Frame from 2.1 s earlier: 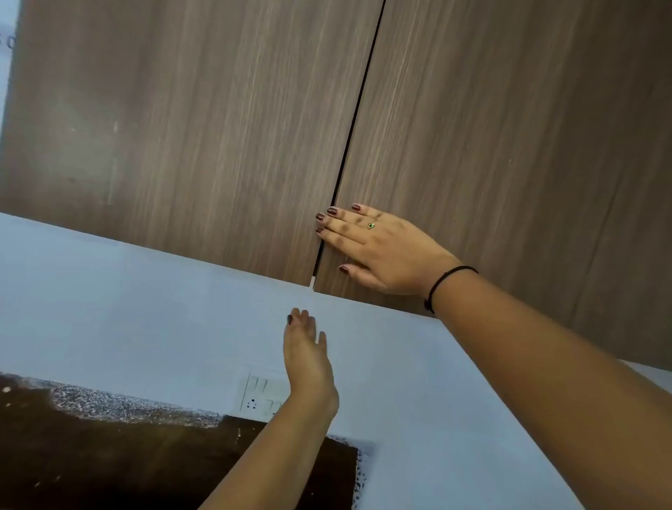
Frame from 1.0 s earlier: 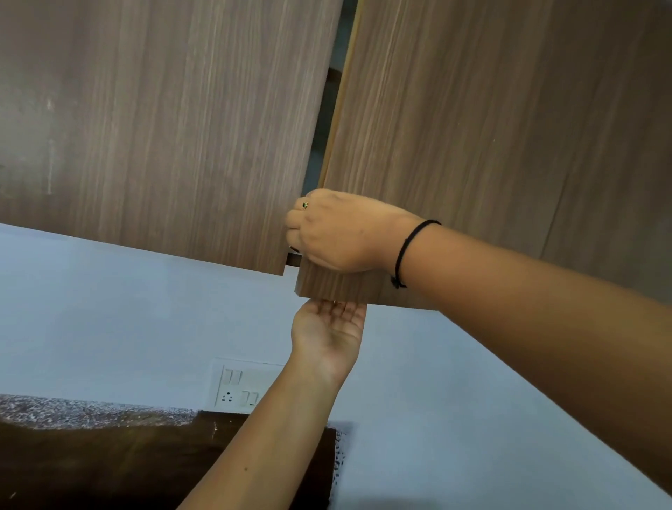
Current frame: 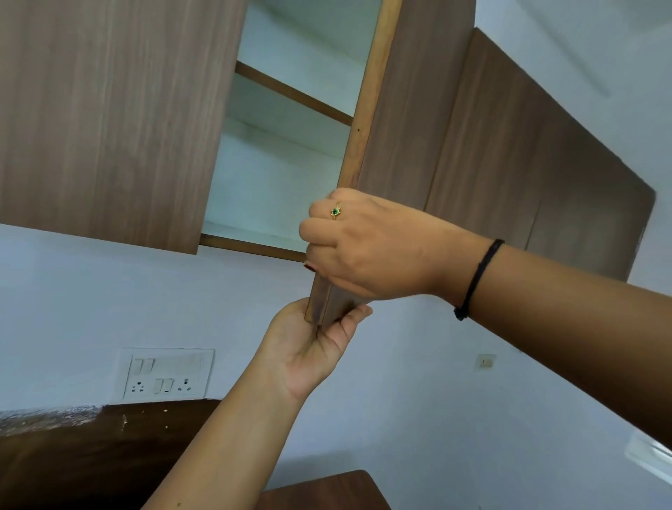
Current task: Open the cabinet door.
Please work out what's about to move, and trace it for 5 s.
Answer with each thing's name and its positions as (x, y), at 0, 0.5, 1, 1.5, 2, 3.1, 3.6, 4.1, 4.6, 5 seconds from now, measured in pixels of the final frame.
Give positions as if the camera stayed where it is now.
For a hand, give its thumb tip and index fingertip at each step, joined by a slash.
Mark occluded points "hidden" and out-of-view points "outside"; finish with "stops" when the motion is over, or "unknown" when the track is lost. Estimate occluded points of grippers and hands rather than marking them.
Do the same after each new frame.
wood-grain cabinet door: (410, 116) (431, 106) (473, 121) (479, 154) (507, 170) (515, 183) (517, 190) (499, 189) stops
left hand: (335, 300)/(363, 287) (375, 319)/(395, 304) (432, 340)/(449, 325) (479, 343)/(490, 334) (539, 357)/(554, 351) (570, 331)/(618, 342) (547, 337)/(588, 359) (451, 326)/(480, 342) (279, 291)/(302, 302) (209, 202)/(231, 222)
right hand: (314, 251)/(339, 258) (373, 266)/(389, 272) (468, 294)/(471, 295) (527, 317)/(514, 306) (595, 341)/(569, 314) outside/(645, 332) (648, 364)/(627, 329) (506, 364)/(484, 327) (382, 323)/(370, 290) (295, 288)/(289, 268)

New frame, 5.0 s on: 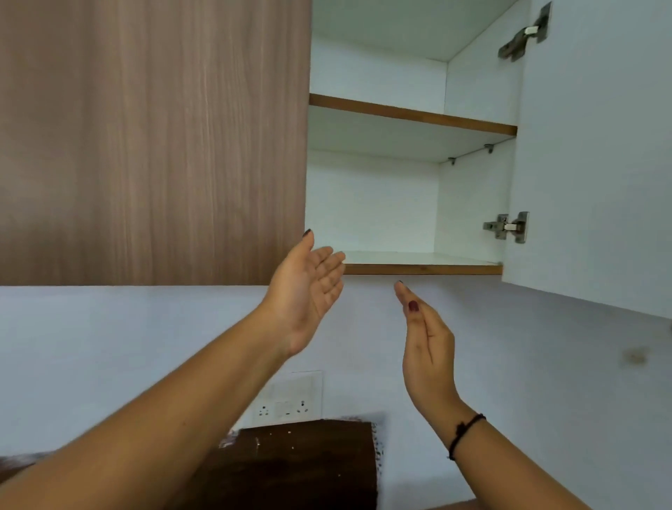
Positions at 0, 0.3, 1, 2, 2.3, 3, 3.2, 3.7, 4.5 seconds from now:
wood-grain cabinet door: (152, 137) (152, 137) (161, 111) (183, 59) (175, 22) outside outside hidden hidden
left hand: (315, 234)/(333, 248) (337, 225)/(338, 216) (297, 238)/(319, 224) (314, 241)/(293, 210) (296, 242)/(280, 208) (94, 244)/(109, 177) outside unknown
right hand: (411, 306)/(399, 285) (375, 306)/(356, 293) (290, 309)/(266, 292) (272, 297)/(253, 275) unknown

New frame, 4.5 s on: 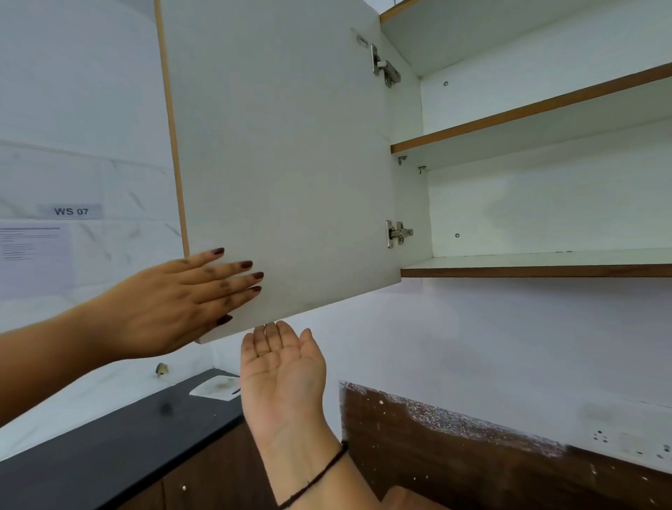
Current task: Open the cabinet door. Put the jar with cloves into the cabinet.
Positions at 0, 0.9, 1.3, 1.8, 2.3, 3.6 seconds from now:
wood-grain cabinet door: (284, 152) (286, 197) (286, 197) (286, 197) hidden hidden
left hand: (226, 311)/(253, 280) (292, 317)/(301, 280) (411, 322)/(412, 283) (473, 368)/(480, 337) (469, 463)/(486, 435) outside
right hand: (299, 335)/(271, 329) (389, 331)/(358, 310) (492, 328)/(460, 302) (628, 371)/(584, 332) (591, 464)/(553, 435) outside

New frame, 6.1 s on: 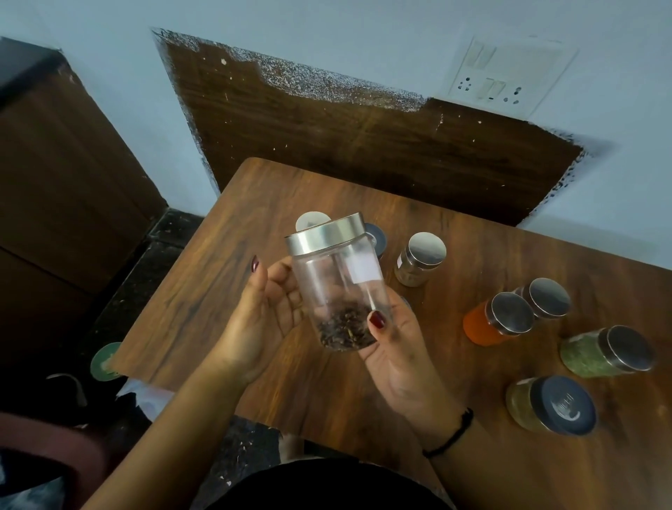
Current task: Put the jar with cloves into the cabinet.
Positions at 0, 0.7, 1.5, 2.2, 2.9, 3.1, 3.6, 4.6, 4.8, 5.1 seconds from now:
steel-lidded glass jar labelled cloves: (339, 284) (322, 292) (335, 282) (339, 286) (354, 272) (354, 274) (363, 277) (373, 281) (378, 281) (395, 279)
left hand: (269, 268)/(310, 259) (277, 247)/(349, 249) (299, 235)/(338, 238) (285, 238)/(363, 246) (325, 231)/(369, 236) (340, 228)/(365, 239) (312, 229)/(362, 242) (348, 236)/(387, 257) (362, 236)/(393, 264) (393, 240)/(400, 252)
right hand: (360, 305)/(339, 284) (364, 297)/(323, 299) (321, 323)/(362, 263) (354, 306)/(340, 286) (348, 320)/(395, 259) (350, 321)/(395, 260) (385, 308)/(385, 273) (385, 319)/(408, 258) (385, 321)/(412, 258) (395, 331)/(417, 264)

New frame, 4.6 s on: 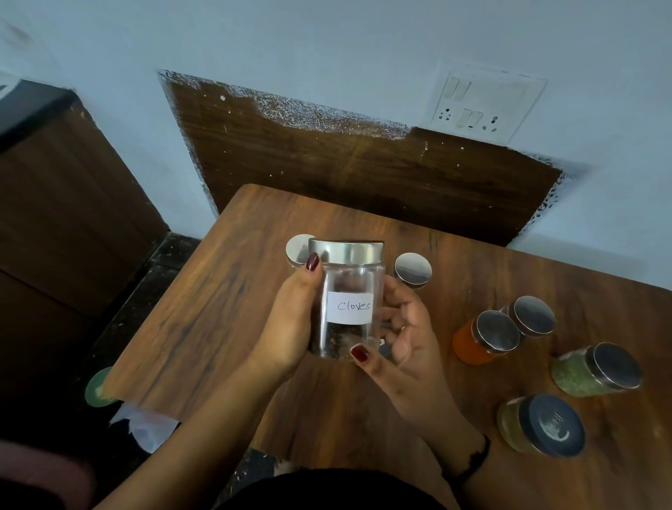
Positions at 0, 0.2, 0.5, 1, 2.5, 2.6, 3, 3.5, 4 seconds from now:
steel-lidded glass jar labelled cloves: (346, 300) (353, 299) (372, 300) (461, 301) hidden hidden hidden outside outside
left hand: (319, 258)/(359, 277) (332, 257)/(363, 283) (354, 261)/(372, 272) (420, 260)/(412, 243) outside unknown
right hand: (352, 335)/(380, 277) (354, 337)/(384, 278) (365, 347)/(389, 283) (439, 341)/(456, 266) outside unknown

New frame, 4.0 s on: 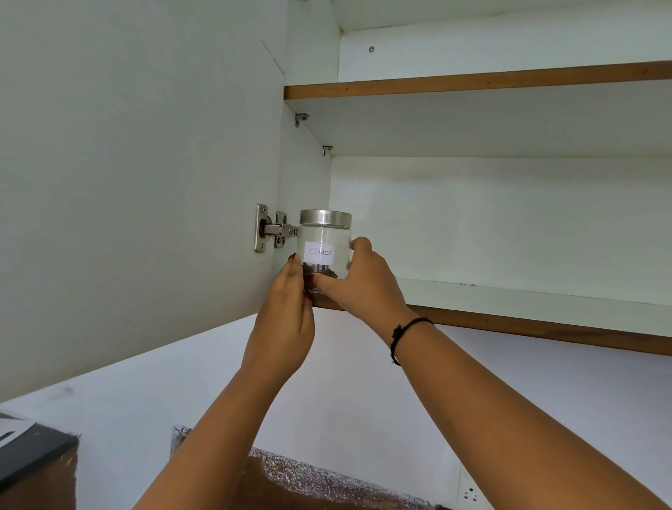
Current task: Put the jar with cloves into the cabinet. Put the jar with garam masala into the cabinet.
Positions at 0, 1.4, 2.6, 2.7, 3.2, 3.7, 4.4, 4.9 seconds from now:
steel-lidded glass jar labelled cloves: (323, 251) (323, 267) stops
left hand: (300, 291)/(297, 251) (309, 458)/(323, 427) outside outside outside outside outside outside
right hand: (309, 273)/(345, 250) (379, 465)/(384, 465) outside outside outside outside outside outside

